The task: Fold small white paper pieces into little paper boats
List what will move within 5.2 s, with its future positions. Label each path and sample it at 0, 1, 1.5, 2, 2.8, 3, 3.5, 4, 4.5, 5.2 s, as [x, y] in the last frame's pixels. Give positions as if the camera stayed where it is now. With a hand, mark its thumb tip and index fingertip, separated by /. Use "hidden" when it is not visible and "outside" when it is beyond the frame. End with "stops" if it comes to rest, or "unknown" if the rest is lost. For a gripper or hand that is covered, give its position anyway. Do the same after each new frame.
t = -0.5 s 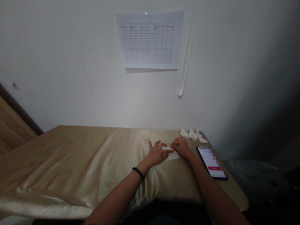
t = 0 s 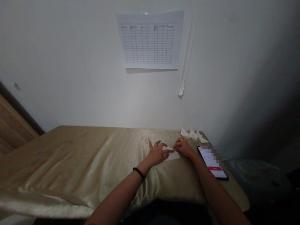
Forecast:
small folded white paper: [172, 154] [171, 154] [172, 154] [171, 154] [172, 154] [171, 154] [164, 153] [165, 151] [164, 149] [164, 149]
left hand: [169, 155]/[173, 152] [169, 155]/[173, 152] [169, 156]/[173, 152] [169, 156]/[173, 152] [169, 156]/[173, 152] [169, 155]/[173, 152] [163, 148]/[165, 145] [160, 149]/[163, 145] [163, 155]/[164, 146] [164, 162]/[165, 151]
right hand: [174, 149]/[173, 149] [178, 151]/[177, 150] [173, 148]/[172, 148] [173, 148]/[171, 148] [179, 152]/[177, 152] [179, 151]/[177, 151] [169, 153]/[166, 150] [170, 152]/[167, 144] [167, 159]/[165, 153] [168, 158]/[166, 152]

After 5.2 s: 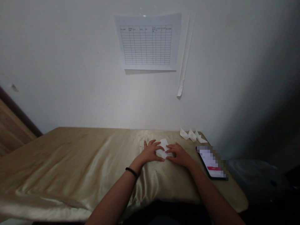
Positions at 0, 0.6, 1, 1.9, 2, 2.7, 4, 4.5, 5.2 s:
left hand: [164, 163]/[164, 151] [164, 154]/[163, 153] [163, 154]/[162, 152] [164, 155]/[163, 152] [164, 156]/[163, 152] [163, 156]/[163, 152] [162, 155]/[163, 152] [166, 156]/[163, 152] [162, 155]/[163, 152]

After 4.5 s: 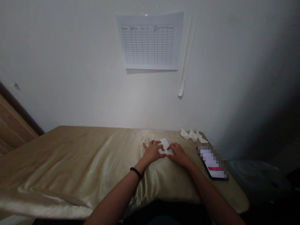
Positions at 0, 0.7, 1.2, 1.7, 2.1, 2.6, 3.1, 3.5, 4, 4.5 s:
small folded white paper: [165, 147] [165, 148] [169, 156] [168, 152] [168, 144] stops
left hand: [166, 156]/[164, 152] [163, 155]/[163, 152] [164, 156]/[165, 153] [163, 154]/[165, 148] [163, 154]/[163, 148] [162, 153]/[163, 145] [161, 151]/[162, 148] [164, 153]/[163, 146] [164, 151]/[163, 148] [164, 151]/[162, 149]
right hand: [168, 156]/[167, 150] [173, 158]/[168, 151] [174, 152]/[168, 144] [174, 150]/[172, 145] [176, 150]/[175, 146] [175, 152]/[174, 146] [174, 152]/[173, 146] [174, 152]/[173, 146] [173, 152]/[173, 147] [175, 147]/[174, 150]

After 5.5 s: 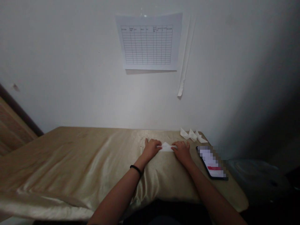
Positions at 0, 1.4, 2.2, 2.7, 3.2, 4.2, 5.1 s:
left hand: [161, 148]/[161, 147] [165, 156]/[166, 150] stops
right hand: [174, 147]/[172, 146] [174, 149]/[170, 149] [171, 153]/[169, 152] [170, 151]/[169, 151] [171, 147]/[170, 145] [171, 144]/[170, 142] [169, 150]/[168, 150]

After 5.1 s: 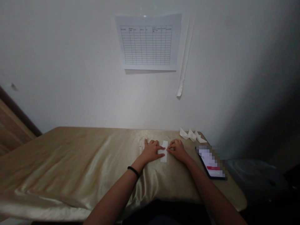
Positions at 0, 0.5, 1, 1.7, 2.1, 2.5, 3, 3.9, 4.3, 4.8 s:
right hand: [168, 150]/[167, 150] [167, 155]/[167, 155] [167, 155]/[167, 155] [167, 156]/[167, 156] [167, 162]/[167, 160] [166, 163]/[166, 161] [167, 159]/[168, 157] [169, 143]/[169, 142] [169, 143]/[168, 143] [168, 149]/[168, 149]

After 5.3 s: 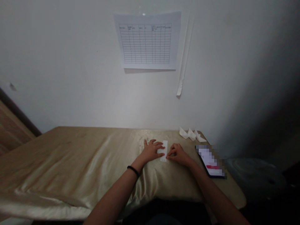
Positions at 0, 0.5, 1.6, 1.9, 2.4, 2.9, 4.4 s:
right hand: [167, 158]/[167, 157] [167, 160]/[167, 159] [168, 161]/[167, 161] [170, 153]/[168, 151] [170, 148]/[167, 144] stops

